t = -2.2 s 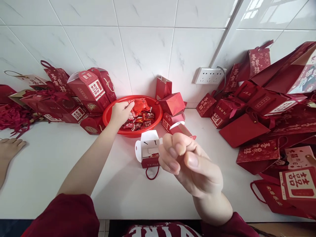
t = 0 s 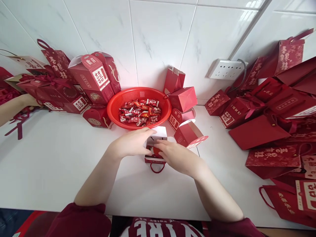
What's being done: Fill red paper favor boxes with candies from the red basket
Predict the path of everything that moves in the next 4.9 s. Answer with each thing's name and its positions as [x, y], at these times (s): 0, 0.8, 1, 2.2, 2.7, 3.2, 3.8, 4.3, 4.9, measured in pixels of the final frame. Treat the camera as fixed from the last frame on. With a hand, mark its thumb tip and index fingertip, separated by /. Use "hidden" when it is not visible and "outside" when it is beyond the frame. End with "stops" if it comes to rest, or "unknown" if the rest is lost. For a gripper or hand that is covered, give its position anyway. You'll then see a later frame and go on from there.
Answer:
red favor box with cord handle: [157, 149] [161, 160] [163, 150] [156, 151] [155, 152] [156, 153] [153, 153] [144, 162] [66, 111]
left hand: [151, 153]/[160, 135] [152, 158]/[158, 163] [158, 153]/[164, 138] [155, 156]/[155, 142] [155, 161]/[146, 138] [156, 162]/[156, 138] [152, 172]/[155, 147] [144, 176]/[145, 155] [80, 116]/[59, 103]
right hand: [164, 152]/[157, 155] [163, 167]/[163, 169] [172, 137]/[175, 145] [161, 162]/[161, 151] [169, 149]/[173, 137] [162, 157]/[160, 145] [163, 153]/[157, 151] [159, 163]/[154, 159] [159, 161]/[154, 162]

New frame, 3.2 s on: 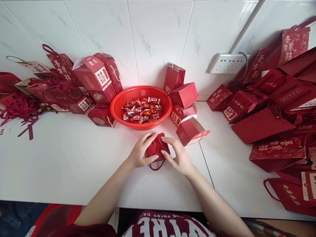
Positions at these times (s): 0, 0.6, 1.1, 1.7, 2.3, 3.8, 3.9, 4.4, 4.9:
red favor box with cord handle: [158, 147] [156, 148] [147, 156] [72, 110] [93, 104] [90, 102] stops
left hand: [159, 156]/[158, 134] [156, 166]/[158, 142] [148, 170]/[148, 150] [85, 115]/[65, 103] [100, 106]/[87, 96] [115, 124]/[84, 119] [114, 126]/[87, 122] [138, 127]/[132, 114] [144, 130]/[144, 122]
right hand: [164, 152]/[162, 140] [165, 148]/[160, 147] [161, 157]/[156, 153] [162, 156]/[157, 156] [161, 155]/[157, 156] [160, 157]/[156, 158] [161, 156]/[157, 157] [174, 142]/[168, 140] [205, 104]/[202, 102]

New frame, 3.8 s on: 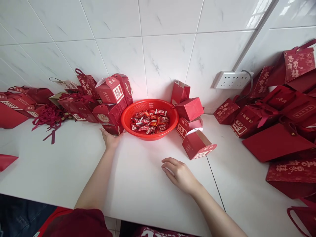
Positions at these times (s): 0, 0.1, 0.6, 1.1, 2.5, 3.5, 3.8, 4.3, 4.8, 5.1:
red favor box with rounded flaps: [197, 144] [197, 144] [197, 144] [197, 144] [198, 142] [166, 154] [166, 156] [164, 150] [169, 148] [168, 149]
left hand: [125, 132]/[100, 127] [124, 135]/[101, 130] [147, 137]/[142, 124] [152, 140]/[152, 132] [147, 138]/[147, 130] [159, 160]/[168, 155] [158, 159]/[161, 157] [148, 149]/[153, 149] [154, 152]/[161, 151] [158, 155]/[163, 151]
right hand: [167, 168]/[162, 169] [168, 167]/[163, 168] [180, 153]/[174, 151] [210, 119]/[207, 116] [203, 131]/[207, 132] [172, 141]/[177, 149] [183, 145]/[183, 147] [181, 144]/[178, 136] [185, 138]/[175, 130] [185, 137]/[177, 130]

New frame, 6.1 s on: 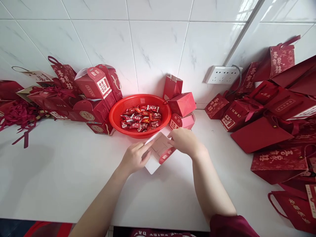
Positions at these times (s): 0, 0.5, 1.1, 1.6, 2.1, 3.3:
red favor box with rounded flaps: [160, 151] [155, 154] stops
red and white wrapped candy: hidden hidden hidden [130, 119] [132, 109] [153, 153]
left hand: [149, 151]/[155, 141] [143, 150]/[149, 142] [134, 135]/[138, 134] [132, 120]/[131, 118] [137, 112]/[132, 114] [145, 135]/[145, 131]
right hand: [171, 140]/[172, 143] [169, 159]/[155, 133] [161, 153]/[155, 149] [170, 142]/[167, 138] [173, 139]/[170, 136] [159, 137]/[153, 141]

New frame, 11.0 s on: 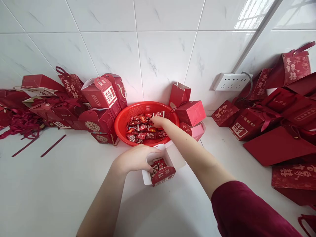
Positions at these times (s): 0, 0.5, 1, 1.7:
red favor box with rounded flaps: [160, 167] [161, 167] [163, 163] [167, 154]
orange-red wrapped candy: hidden [146, 117] [182, 148] [196, 186]
right hand: [149, 127]/[149, 123] [148, 121]/[141, 116] [181, 155]/[172, 149] [204, 184]/[186, 188]

